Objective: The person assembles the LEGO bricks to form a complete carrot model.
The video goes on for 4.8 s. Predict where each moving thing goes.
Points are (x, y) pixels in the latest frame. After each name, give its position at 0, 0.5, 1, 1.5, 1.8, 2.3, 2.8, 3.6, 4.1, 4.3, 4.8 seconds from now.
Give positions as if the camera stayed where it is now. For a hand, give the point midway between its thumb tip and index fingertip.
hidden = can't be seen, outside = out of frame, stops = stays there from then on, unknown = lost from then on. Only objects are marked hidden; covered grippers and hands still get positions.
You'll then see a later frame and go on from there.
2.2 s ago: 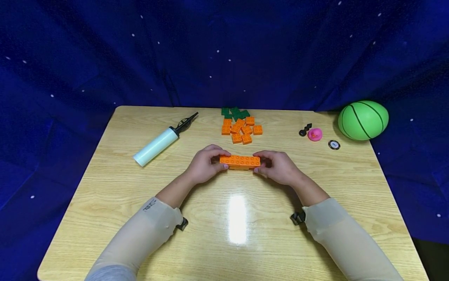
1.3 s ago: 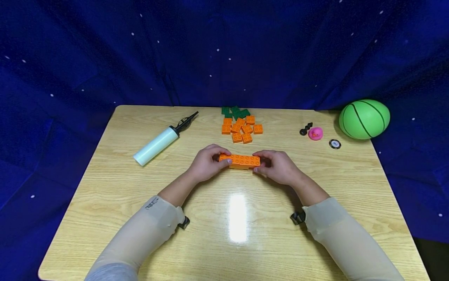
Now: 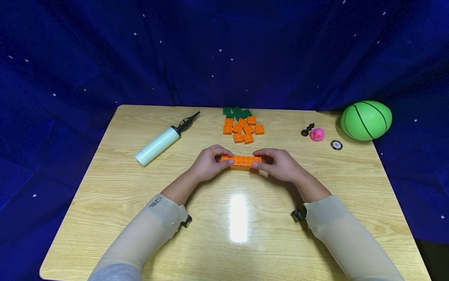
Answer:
small orange LEGO brick: (260, 130) (260, 130) (260, 130) (260, 130) (260, 130) (259, 131) (261, 135) (263, 143) (262, 147) (260, 149) (259, 153)
right hand: (255, 158) (257, 146) (260, 139) (261, 132) (261, 129) (260, 130) (262, 135) (263, 142) (262, 146) (260, 148) (259, 151)

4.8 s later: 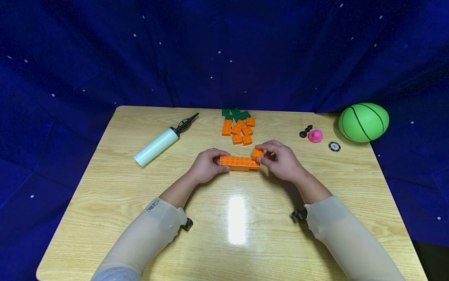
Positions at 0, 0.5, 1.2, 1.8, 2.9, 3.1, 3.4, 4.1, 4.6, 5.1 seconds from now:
right hand: (257, 153) (255, 158) (255, 159) (255, 160) (254, 158) (256, 152) (256, 146) (252, 141) (250, 140) (250, 143)

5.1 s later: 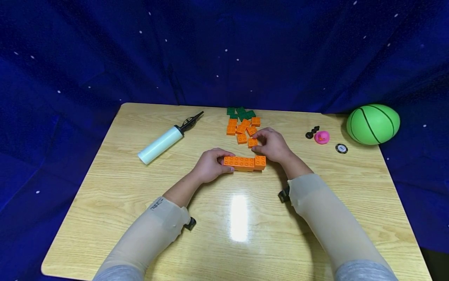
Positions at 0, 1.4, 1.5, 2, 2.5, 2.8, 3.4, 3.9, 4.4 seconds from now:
small orange LEGO brick: (253, 143) (252, 145) (252, 146) (250, 150) (250, 156) (250, 159) stops
right hand: (255, 143) (252, 143) (251, 144) (249, 149) (249, 155) (250, 158) stops

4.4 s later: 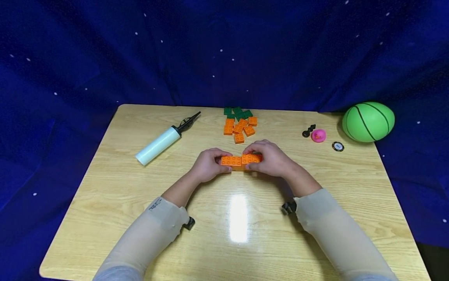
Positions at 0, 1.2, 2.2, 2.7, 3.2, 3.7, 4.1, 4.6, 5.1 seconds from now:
small orange LEGO brick: (249, 130) (249, 130) (250, 131) (250, 135) (250, 137) (245, 140) (241, 143) (238, 149) (236, 155)
right hand: (247, 160) (251, 140) (250, 131) (250, 135) (250, 137) (245, 139) (242, 143) (239, 149) (236, 155)

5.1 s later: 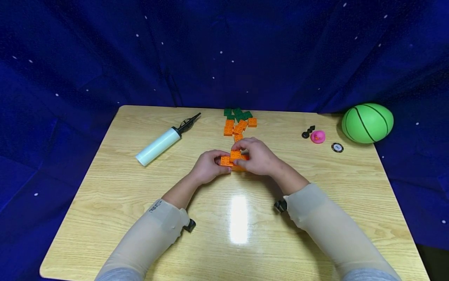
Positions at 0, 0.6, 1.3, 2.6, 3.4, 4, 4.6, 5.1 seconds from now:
right hand: (236, 156) (236, 160) (237, 162) (243, 142) (242, 139) (243, 143) (244, 142) (240, 141)

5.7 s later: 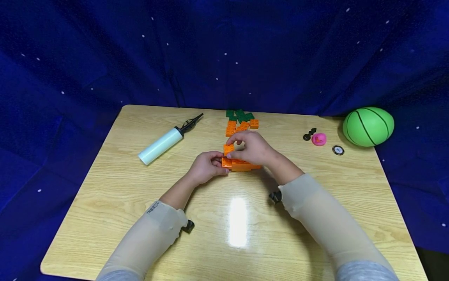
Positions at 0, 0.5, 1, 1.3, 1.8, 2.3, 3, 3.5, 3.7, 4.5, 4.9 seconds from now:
small orange LEGO brick: (229, 149) (227, 158) stops
left hand: (230, 164) (230, 165) (230, 165) (229, 165) (230, 165) (230, 165) (229, 161) (227, 160) (227, 161) (224, 154) (226, 159)
right hand: (230, 150) (228, 158) (229, 160) (229, 161) (230, 161) (230, 163) (257, 154) (257, 159) (256, 159) (259, 159) (258, 154)

